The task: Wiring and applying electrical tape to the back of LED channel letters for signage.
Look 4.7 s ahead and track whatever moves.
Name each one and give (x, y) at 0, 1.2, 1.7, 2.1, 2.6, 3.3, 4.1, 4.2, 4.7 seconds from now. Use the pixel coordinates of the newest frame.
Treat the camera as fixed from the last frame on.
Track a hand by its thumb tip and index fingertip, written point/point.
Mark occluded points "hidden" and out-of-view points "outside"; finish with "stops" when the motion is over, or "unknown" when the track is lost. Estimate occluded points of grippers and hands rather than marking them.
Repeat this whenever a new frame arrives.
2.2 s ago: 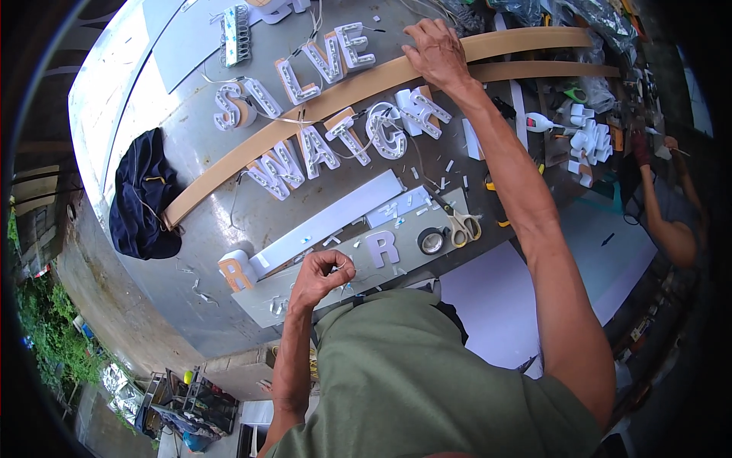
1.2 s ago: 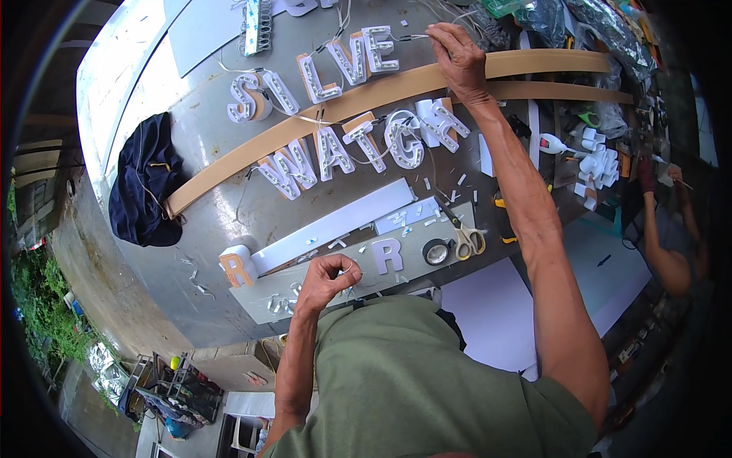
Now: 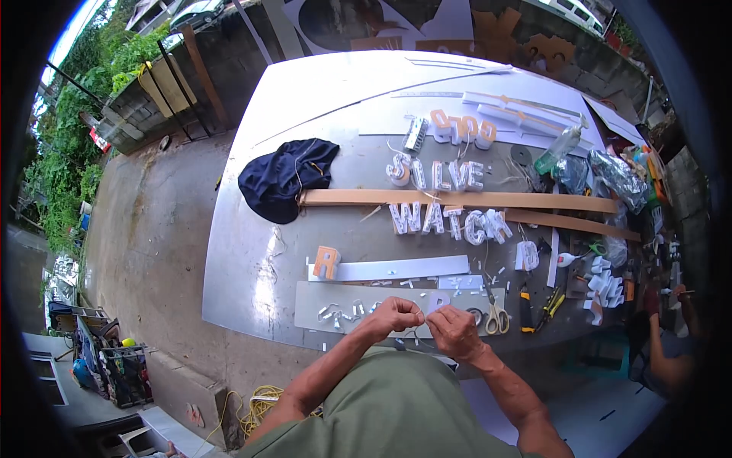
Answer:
left hand: (421, 320)/(419, 324) (424, 318)/(423, 317) (423, 317)/(422, 315) (425, 315)/(423, 314) stops
right hand: (432, 326)/(431, 323) (437, 321)/(436, 316) (437, 320)/(437, 315) (440, 318)/(438, 314) (440, 315)/(441, 313) (439, 315)/(441, 313) (440, 311)/(438, 306) (440, 314)/(435, 306) (435, 316)/(432, 312)

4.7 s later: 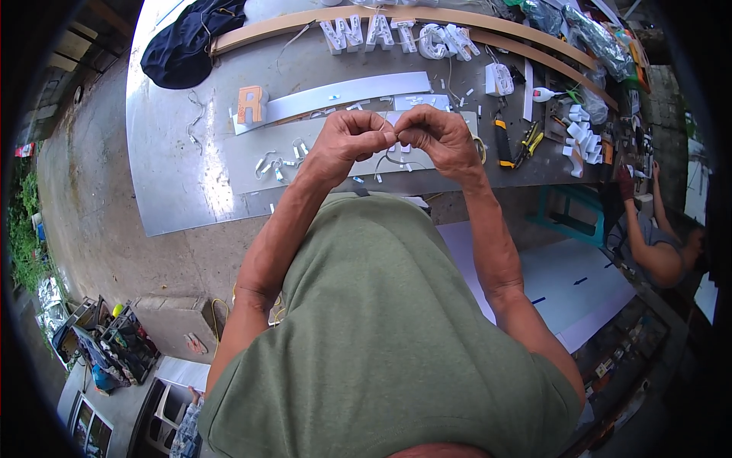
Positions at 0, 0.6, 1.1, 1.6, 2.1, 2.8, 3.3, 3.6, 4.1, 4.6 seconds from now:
thin white wire lead: (383, 155) (384, 153) (387, 127) (384, 126) (371, 122) (370, 139) (370, 147) (378, 150) (375, 154) (376, 157)
short white wire piece: (396, 159) (395, 153) (395, 139) (394, 138) (400, 129) (395, 139) (388, 150) (389, 143) (388, 148) (390, 150)
left hand: (391, 139)/(392, 139) (388, 137)/(390, 137) (388, 132)/(389, 134) (385, 128)/(386, 130) (380, 128)/(381, 121) (387, 151)/(385, 146) (368, 141)/(375, 142) (376, 142)/(386, 143) (379, 144)/(385, 140) (382, 149)/(386, 145)
right hand: (400, 138)/(396, 132) (402, 135)/(399, 125) (402, 135)/(399, 124) (404, 146)/(394, 125) (405, 136)/(403, 126) (406, 140)/(403, 137) (400, 147)/(393, 148) (389, 148)/(384, 149) (387, 152)/(388, 135) (398, 148)/(395, 140)

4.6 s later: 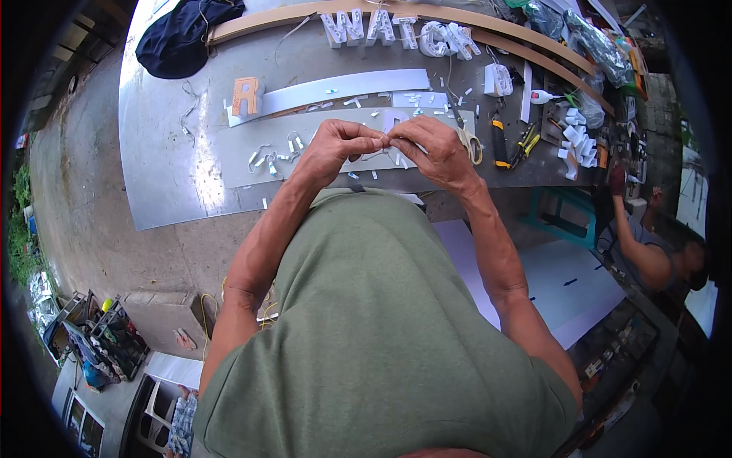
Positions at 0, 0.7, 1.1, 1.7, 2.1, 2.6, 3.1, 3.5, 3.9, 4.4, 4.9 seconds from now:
thin white wire lead: (373, 153) (382, 145) (386, 146) (380, 143) (386, 146) (389, 146) (387, 143) (388, 139) (391, 140) (379, 150) (387, 154)
left hand: (380, 145)/(384, 141) (377, 143)/(378, 138) (380, 146)/(384, 140) (396, 151)/(393, 142) (392, 153)/(389, 148) (394, 153)/(388, 150) (397, 149)/(395, 143) (395, 145)/(394, 137) (393, 146)/(393, 141) (384, 154)/(385, 149) (390, 159)/(389, 155)
right hand: (396, 144)/(394, 136) (398, 149)/(399, 144) (398, 149)/(399, 143) (402, 147)/(408, 144) (402, 149)/(402, 146) (403, 148)/(405, 148) (405, 141)/(408, 140) (403, 140)/(408, 139) (401, 139)/(405, 141) (404, 144)/(399, 144) (405, 159)/(401, 150)

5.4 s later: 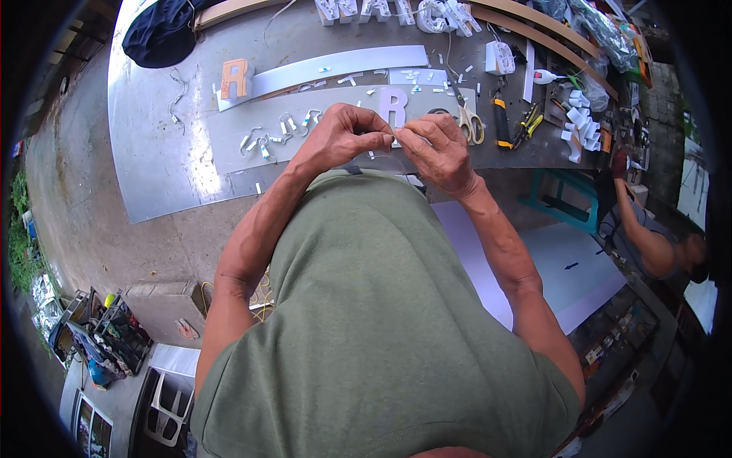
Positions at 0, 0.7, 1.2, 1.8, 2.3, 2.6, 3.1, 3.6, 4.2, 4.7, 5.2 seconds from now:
right hand: (406, 146)/(402, 130) (402, 140)/(405, 135) (400, 135)/(399, 144) (406, 143)/(399, 134) (402, 138)/(402, 145) (403, 139)/(405, 124) (402, 146)/(399, 133) (405, 138)/(400, 126) (392, 148)/(397, 147) (398, 148)/(397, 136) (395, 148)/(397, 147)

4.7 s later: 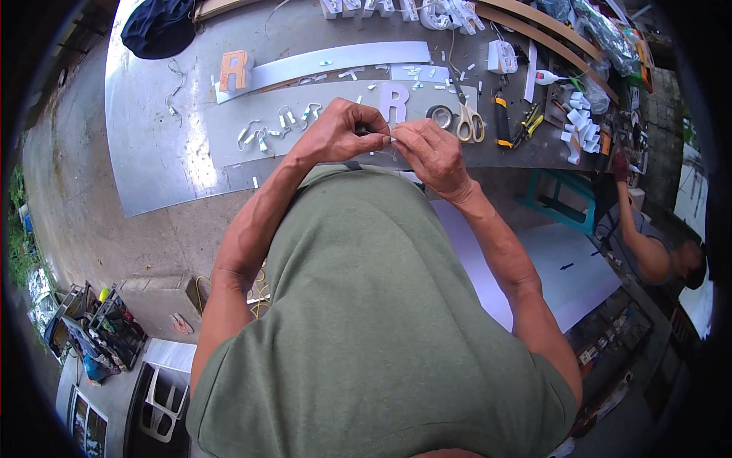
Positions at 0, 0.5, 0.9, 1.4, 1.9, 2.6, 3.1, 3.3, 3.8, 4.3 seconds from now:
right hand: (399, 143)/(399, 132) (396, 144)/(398, 143) (399, 143)/(396, 130) (397, 137)/(392, 145) (400, 143)/(398, 135) (397, 138)/(398, 129) (394, 137)/(397, 133) (398, 133)/(404, 129) (395, 133)/(388, 127) (395, 136)/(392, 129)

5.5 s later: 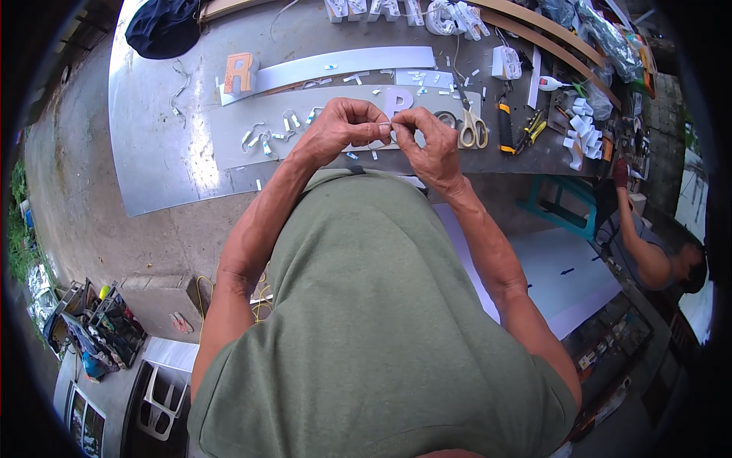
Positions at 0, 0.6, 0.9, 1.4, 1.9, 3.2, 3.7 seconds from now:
black electrical tape roll: (445, 121) (445, 121) (445, 121) (445, 121) (445, 121) (424, 122) (419, 136)
thin white wire lead: (382, 126) (373, 113) (374, 115) (374, 119) (376, 120) (383, 127) (383, 127)
left hand: (387, 132)/(386, 132) (379, 118)/(382, 118) (377, 116)/(382, 119) (380, 126)/(380, 124) (377, 124)/(375, 120) (384, 112)/(390, 91) (417, 163)/(436, 110)
right hand: (397, 128)/(398, 123) (389, 128)/(387, 114) (390, 123)/(393, 112) (391, 125)/(393, 117) (389, 128)/(392, 123) (439, 134)/(449, 113) (421, 132)/(435, 108)

